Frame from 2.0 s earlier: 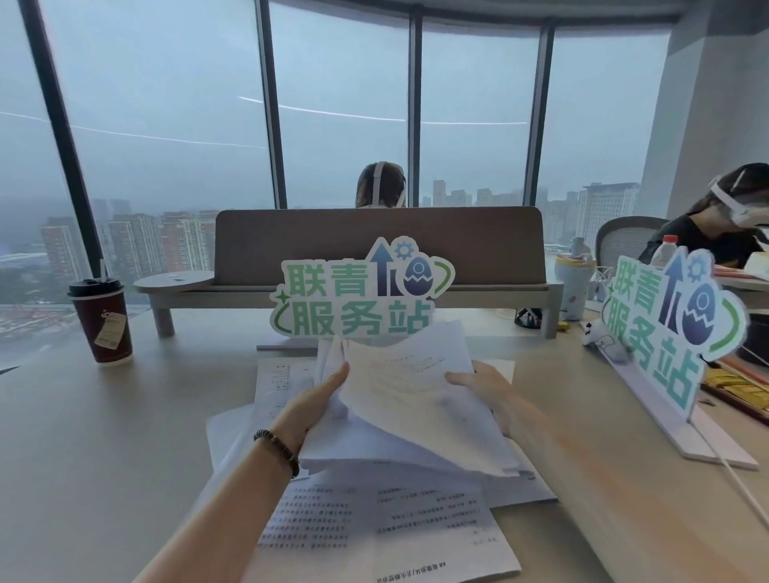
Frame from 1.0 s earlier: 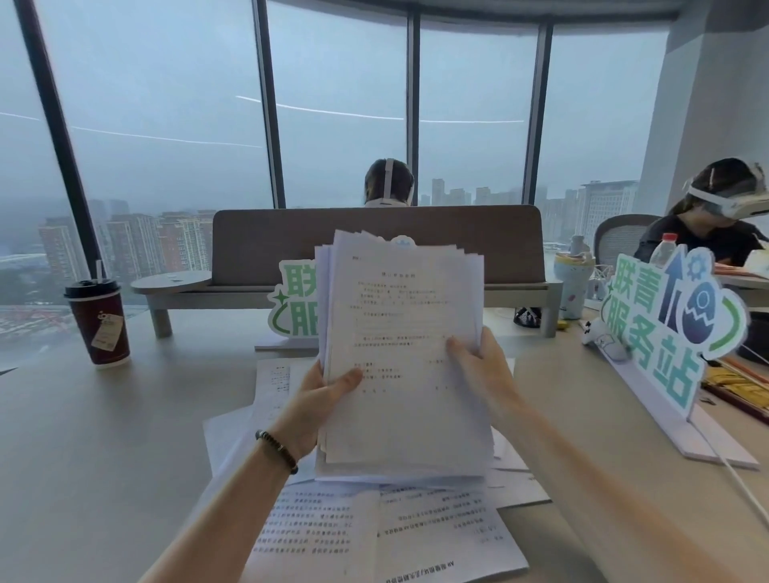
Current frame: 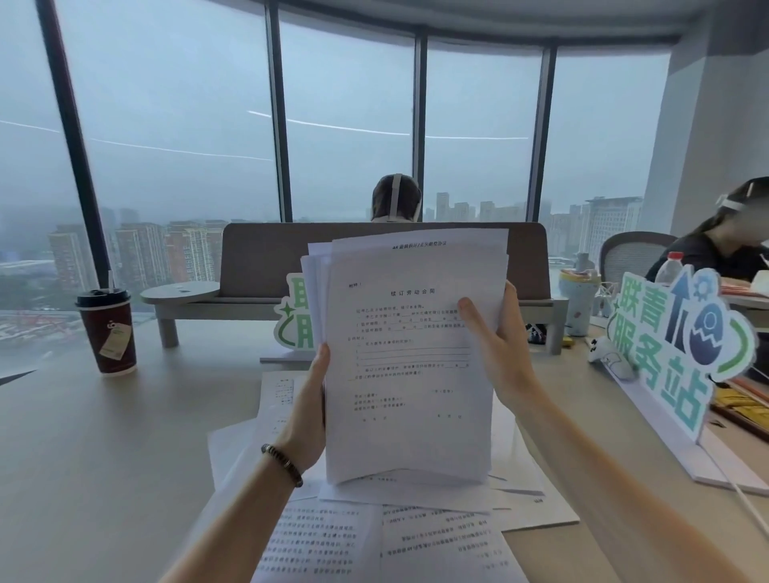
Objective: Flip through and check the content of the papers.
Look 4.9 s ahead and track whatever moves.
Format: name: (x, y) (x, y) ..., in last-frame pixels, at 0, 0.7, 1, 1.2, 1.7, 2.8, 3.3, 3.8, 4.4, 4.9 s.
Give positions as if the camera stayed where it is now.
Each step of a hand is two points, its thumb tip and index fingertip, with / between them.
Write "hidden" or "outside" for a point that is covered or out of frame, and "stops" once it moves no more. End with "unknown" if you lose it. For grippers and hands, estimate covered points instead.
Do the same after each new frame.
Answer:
thick stack of printed papers: (406, 355) (410, 359) (410, 362) (410, 365) (418, 365) (384, 388) (376, 426) (387, 417) (382, 424) (378, 423)
bunch of loose printed sheets: hidden hidden hidden hidden hidden (476, 471) (473, 432) (481, 421) (480, 410) (485, 428)
left hand: (328, 344)/(363, 340) (328, 348)/(363, 340) (374, 375)/(376, 369) (373, 380)/(376, 372) (377, 378)/(380, 387) (348, 385)/(353, 392) (345, 418)/(342, 427) (350, 408)/(353, 418) (346, 412)/(352, 422) (342, 412)/(347, 418)
right hand: (462, 301)/(479, 279) (448, 282)/(483, 209) (452, 285)/(464, 240) (448, 287)/(470, 233) (456, 333)/(457, 323) (453, 360)/(439, 385) (465, 416)/(490, 399) (476, 428)/(501, 394) (495, 399)/(497, 403) (504, 432)/(504, 419)

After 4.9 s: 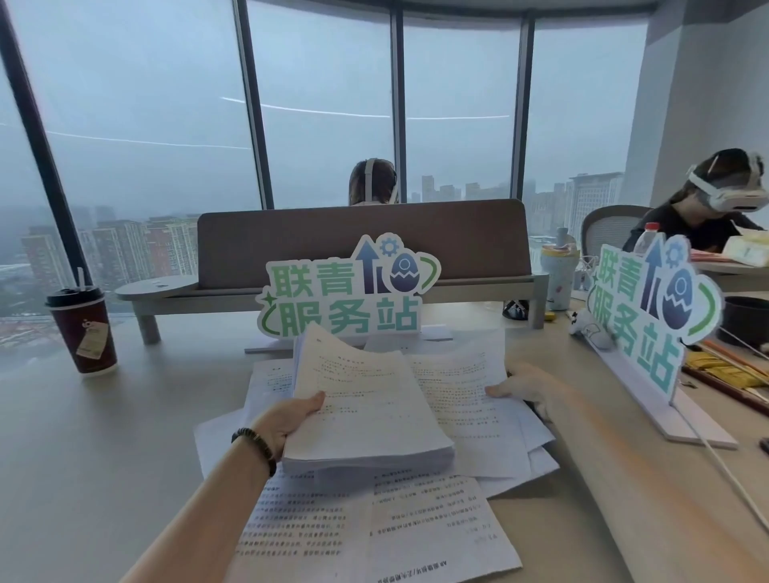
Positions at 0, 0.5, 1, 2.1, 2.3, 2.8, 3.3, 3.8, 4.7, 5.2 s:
thick stack of printed papers: (364, 405) (368, 408) (371, 410) (383, 396) (383, 399) (381, 399) (381, 399) (385, 395) (387, 390) (388, 388)
bunch of loose printed sheets: (469, 403) (466, 376) (463, 346) (418, 398) (419, 406) (413, 401) (411, 403) (417, 397) hidden hidden
left hand: (327, 396)/(333, 402) (332, 402)/(334, 410) (335, 402)/(339, 410) (340, 391)/(346, 391) (340, 395)/(346, 393) (338, 400)/(339, 399) (345, 398)/(341, 393) (326, 381)/(332, 391) (337, 372)/(341, 380) (343, 391)/(345, 389)
right hand: (487, 406)/(487, 393) (467, 356)/(473, 356) (466, 309)/(483, 311) (451, 376)/(458, 378) (447, 384)/(459, 386) (451, 395)/(457, 389) (446, 393)/(450, 387) (451, 392)/(459, 386) (443, 383)/(447, 380) (440, 365)/(443, 375)

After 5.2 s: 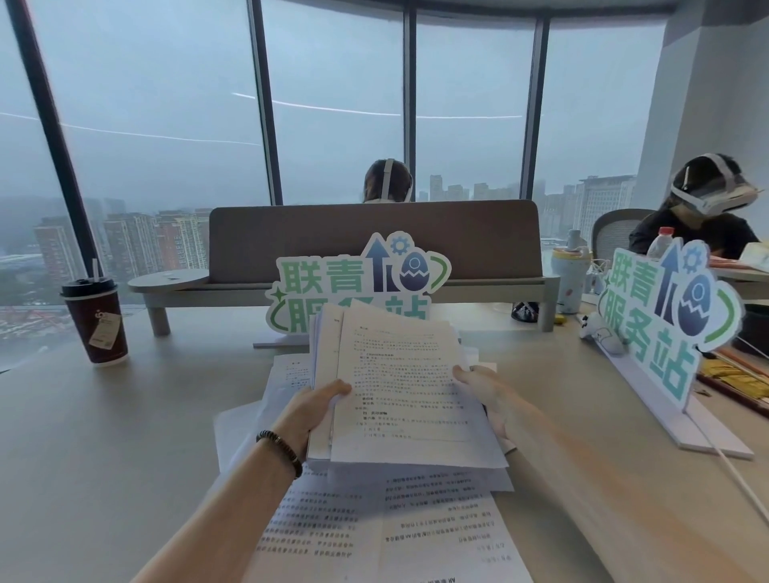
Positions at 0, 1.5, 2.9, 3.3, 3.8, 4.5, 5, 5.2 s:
thick stack of printed papers: (396, 387) (389, 327) (364, 395) (375, 405) (371, 393) (369, 397) (372, 388) (372, 388)
bunch of loose white forms: hidden (474, 431) (460, 401) (462, 396) (463, 379) (469, 397) (466, 379) (464, 369)
left hand: (352, 389)/(353, 386) (352, 357)/(358, 352) (325, 384)/(328, 394) (340, 399)/(340, 406) (332, 385)/(343, 393) (331, 390)/(341, 394) (335, 381)/(345, 387) (334, 384)/(344, 389)
right hand: (449, 366)/(452, 376) (433, 278)/(487, 220) (460, 371)/(475, 381) (455, 404)/(472, 371) (467, 391)/(476, 380) (477, 379)/(489, 389) (467, 392)/(477, 383) (467, 383)/(476, 383)

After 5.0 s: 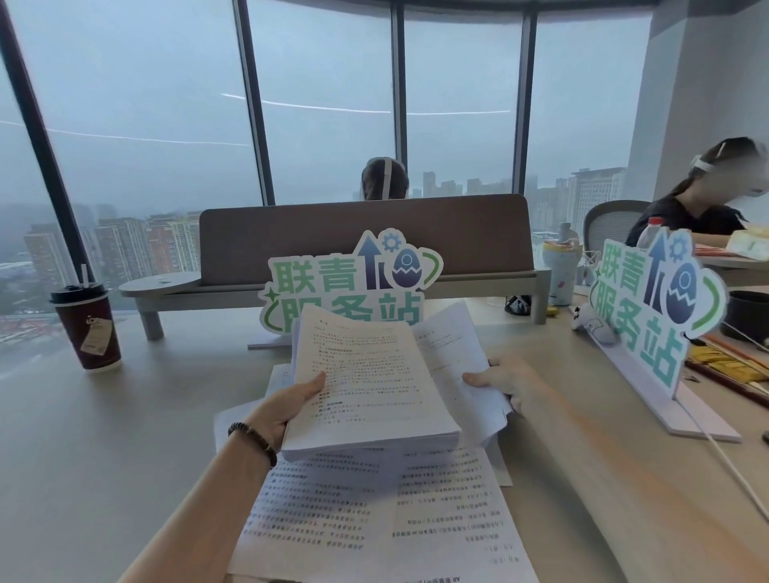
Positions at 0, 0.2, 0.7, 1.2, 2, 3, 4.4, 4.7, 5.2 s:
thick stack of printed papers: (367, 385) (367, 385) (372, 406) (373, 405) (387, 396) (383, 383) (374, 329) (369, 347) (354, 401)
bunch of loose white forms: (459, 373) (457, 363) (462, 370) (445, 310) (404, 389) hidden hidden hidden hidden
bunch of printed sheets with bold header: hidden hidden hidden hidden (433, 512) (433, 512) (433, 512) (433, 512) (443, 466)
left hand: (329, 379)/(340, 385) (329, 383)/(339, 387) (336, 398)/(343, 405) (337, 396)/(342, 405) (334, 387)/(344, 396) (343, 387)/(351, 384) (342, 356)/(350, 357) (332, 354)/(335, 362) (325, 396)/(319, 410)
right hand: (461, 386)/(470, 376) (460, 377)/(470, 377) (456, 360)/(457, 368) (450, 279)/(445, 292) (444, 378)/(442, 381) (426, 370)/(425, 370) (422, 348)/(435, 343) (424, 341)/(420, 339) (450, 390)/(473, 371)

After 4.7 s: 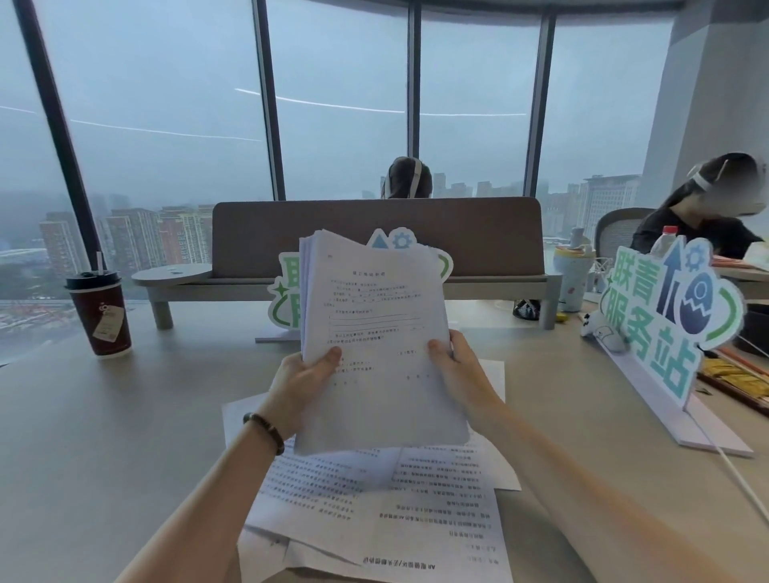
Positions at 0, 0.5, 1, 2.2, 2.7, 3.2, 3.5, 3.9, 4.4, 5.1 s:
thick stack of printed papers: (377, 345) (360, 398) (369, 400) (368, 387) (372, 394) (376, 394) (359, 392) (394, 379) (395, 380) (393, 332)
bunch of printed sheets with bold header: (435, 505) (446, 468) (461, 464) (476, 411) (471, 404) (474, 327) (438, 344) (418, 383) hidden hidden
left hand: (340, 351)/(342, 358) (331, 392)/(324, 406) (337, 390)/(329, 402) (335, 381)/(340, 388) (340, 388)/(343, 395) (343, 386)/(344, 397) (344, 369)/(348, 386) (350, 357)/(357, 369) (354, 373)/(359, 377) (350, 353)/(354, 340)
right hand: (432, 341)/(428, 339) (456, 391)/(480, 374) (461, 405)/(491, 366) (475, 376)/(479, 382) (462, 377)/(462, 385) (455, 275)/(452, 292) (465, 301)/(455, 316) (452, 357)/(457, 363) (442, 366)/(435, 363) (446, 318)/(450, 284)

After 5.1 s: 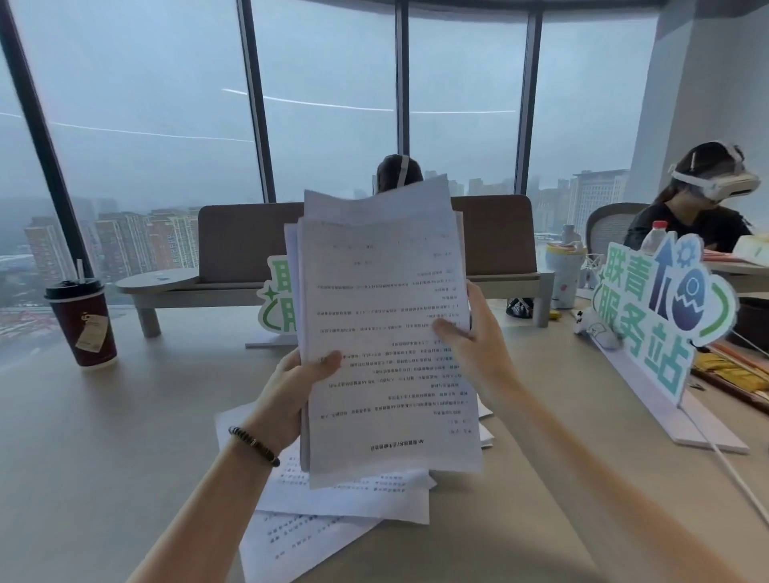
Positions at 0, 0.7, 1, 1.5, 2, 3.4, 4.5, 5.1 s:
thick stack of printed papers: (384, 337) (377, 324) (376, 325) (376, 334) (376, 335) (345, 396) (330, 388) (343, 385)
loose text pages: (367, 495) (367, 495) (367, 495) (367, 495) (367, 495) (367, 495) (400, 439) (426, 431)
left hand: (340, 360)/(345, 345) (330, 336)/(346, 338) (315, 326)/(346, 329) (319, 338)/(343, 337) (341, 352)/(346, 351) (305, 394)/(306, 407) (293, 385)/(295, 397) (303, 381)/(309, 392)
right hand: (438, 321)/(441, 286) (431, 271)/(477, 203) (430, 250)/(435, 173) (429, 244)/(419, 203) (424, 250)/(437, 183) (454, 382)/(465, 382) (450, 382)/(463, 391) (465, 387)/(463, 388)

